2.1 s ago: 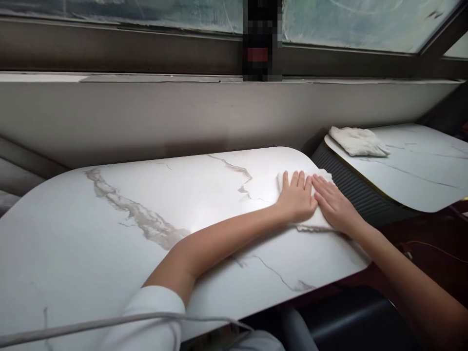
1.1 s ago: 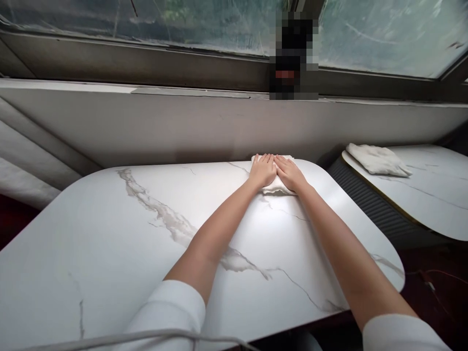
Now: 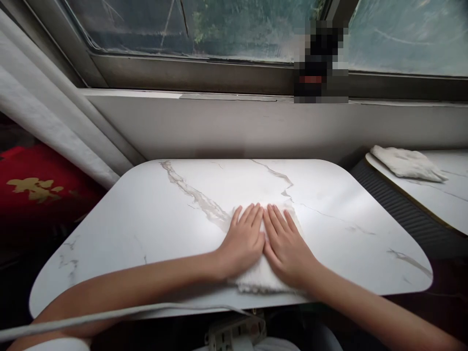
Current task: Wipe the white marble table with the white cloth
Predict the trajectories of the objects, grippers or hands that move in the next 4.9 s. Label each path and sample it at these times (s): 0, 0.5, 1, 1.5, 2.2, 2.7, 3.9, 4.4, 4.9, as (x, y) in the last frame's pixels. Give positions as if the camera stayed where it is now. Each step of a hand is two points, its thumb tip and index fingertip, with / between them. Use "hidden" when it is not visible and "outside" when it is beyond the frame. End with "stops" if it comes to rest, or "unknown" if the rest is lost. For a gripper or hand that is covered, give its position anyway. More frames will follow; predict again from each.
folded white wiping cloth: (265, 249) (249, 170) (247, 226) (213, 236) (214, 172) (182, 288) (151, 190) (90, 290) (161, 182)
left hand: (262, 230)/(265, 209) (245, 158)/(248, 154) (245, 209)/(249, 192) (212, 220)/(219, 200) (210, 162)/(212, 154) (178, 261)/(195, 231) (143, 176)/(151, 169) (67, 280)/(86, 245) (157, 170)/(165, 164)
right hand: (263, 240)/(259, 210) (248, 164)/(248, 153) (245, 218)/(243, 192) (211, 236)/(208, 206) (211, 170)/(213, 156) (175, 307)/(180, 247) (140, 188)/(147, 170) (48, 318)/(77, 258) (152, 178)/(160, 163)

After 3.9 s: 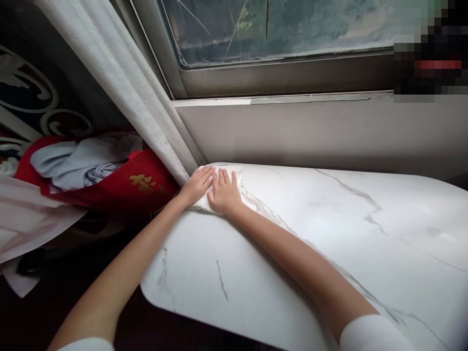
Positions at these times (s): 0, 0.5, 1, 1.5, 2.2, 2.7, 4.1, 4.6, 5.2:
folded white wiping cloth: (216, 191) (181, 282) (223, 184) (243, 228) (266, 197) (275, 195) (314, 198) outside (350, 192)
left hand: (210, 178)/(215, 170) (164, 266)/(177, 239) (220, 172)/(225, 166) (235, 215)/(239, 197) (265, 185)/(264, 173) (272, 183)/(272, 171) (314, 187)/(314, 174) (419, 338)/(397, 280) (353, 183)/(347, 170)
right hand: (210, 190)/(215, 173) (159, 302)/(173, 250) (219, 181)/(224, 166) (238, 229)/(238, 204) (268, 191)/(267, 175) (277, 189)/(276, 173) (318, 192)/(314, 176) (415, 348)/(430, 311) (356, 185)/(350, 170)

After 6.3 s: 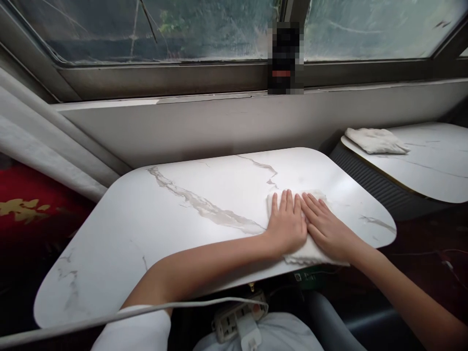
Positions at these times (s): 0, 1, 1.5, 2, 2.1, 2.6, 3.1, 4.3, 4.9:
folded white wiping cloth: (303, 228) (303, 189) (348, 222) (321, 174) (316, 166) (312, 161) (340, 220) (286, 179) (274, 210)
left hand: (305, 216)/(298, 195) (303, 178)/(294, 166) (352, 212)/(337, 192) (321, 165)/(310, 156) (315, 158)/(305, 149) (311, 154)/(301, 146) (343, 212)/(332, 191) (286, 168)/(282, 159) (276, 193)/(271, 180)
right hand: (305, 218)/(299, 195) (305, 181)/(295, 169) (353, 214)/(337, 196) (324, 168)/(311, 159) (317, 160)/(306, 152) (313, 156)/(303, 149) (346, 221)/(336, 196) (288, 172)/(283, 162) (271, 206)/(267, 182)

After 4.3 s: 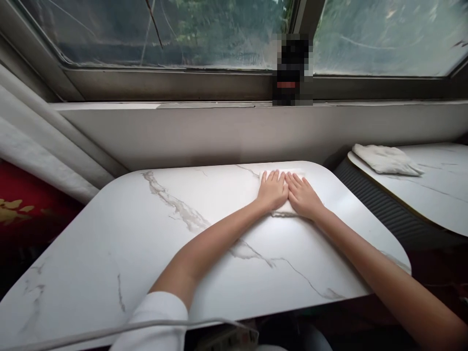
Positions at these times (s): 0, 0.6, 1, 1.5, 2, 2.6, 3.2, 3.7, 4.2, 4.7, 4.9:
folded white wiping cloth: (286, 195) (269, 231) (249, 179) (250, 229) (229, 252) (220, 179) (198, 296) (187, 200) (183, 186) (136, 274) (132, 264)
left hand: (287, 183)/(284, 173) (273, 213)/(270, 196) (249, 166)/(247, 160) (254, 213)/(252, 196) (234, 233)/(234, 211) (219, 167)/(220, 161) (210, 274)/(212, 239) (185, 186)/(189, 176) (175, 176)/(182, 167) (133, 248)/(149, 226) (126, 237)/(143, 217)
right hand: (288, 188)/(284, 176) (267, 226)/(265, 199) (248, 176)/(248, 164) (248, 225)/(247, 199) (228, 248)/(224, 217) (219, 177)/(221, 164) (197, 293)/(189, 252) (180, 197)/(186, 179) (176, 184)/(182, 169) (122, 278)/(138, 236) (117, 263)/(133, 226)

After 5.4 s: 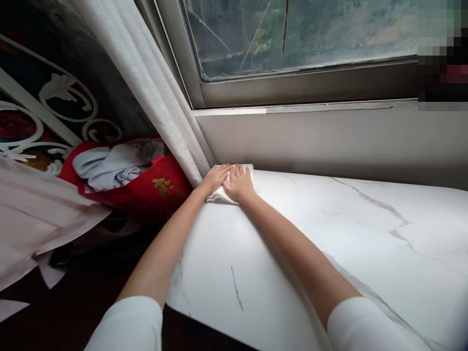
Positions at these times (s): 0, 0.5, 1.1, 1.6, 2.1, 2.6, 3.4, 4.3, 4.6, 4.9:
folded white wiping cloth: (230, 184) (210, 244) (232, 204) (258, 194) (307, 344) (295, 194) outside (336, 194) (371, 251) outside
left hand: (226, 173)/(232, 167) (205, 225)/(215, 209) (231, 191)/(238, 183) (255, 184)/(260, 174) (296, 314)/(307, 272) (296, 184)/(296, 174) (384, 337)/(375, 284) (338, 184)/(335, 173) (374, 236)/(361, 211) outside/(465, 328)
right hand: (225, 179)/(233, 166) (201, 237)/(213, 210) (231, 199)/(238, 181) (257, 190)/(262, 175) (304, 343)/(292, 283) (298, 190)/(296, 175) outside/(387, 304) (346, 187)/(341, 173) (380, 240)/(367, 214) outside

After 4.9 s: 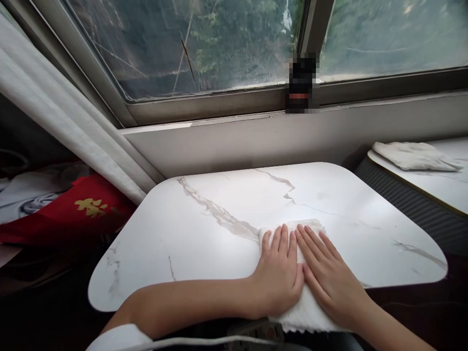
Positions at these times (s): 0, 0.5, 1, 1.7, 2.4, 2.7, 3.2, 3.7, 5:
folded white wiping cloth: (300, 275) (284, 184) (317, 211) (330, 183) (370, 220) (376, 248) (311, 181) (315, 221) (268, 222)
left hand: (305, 266)/(299, 235) (283, 174)/(279, 167) (314, 198)/(305, 184) (331, 174)/(323, 165) (374, 208)/(359, 191) (381, 235)/(367, 212) (309, 171)/(303, 164) (320, 208)/(316, 193) (265, 206)/(267, 194)
right hand: (303, 266)/(298, 235) (285, 175)/(280, 167) (316, 199)/(306, 186) (332, 174)/(321, 166) (375, 210)/(359, 192) (381, 241)/(368, 214) (311, 173)/(303, 165) (320, 213)/(315, 191) (267, 213)/(265, 195)

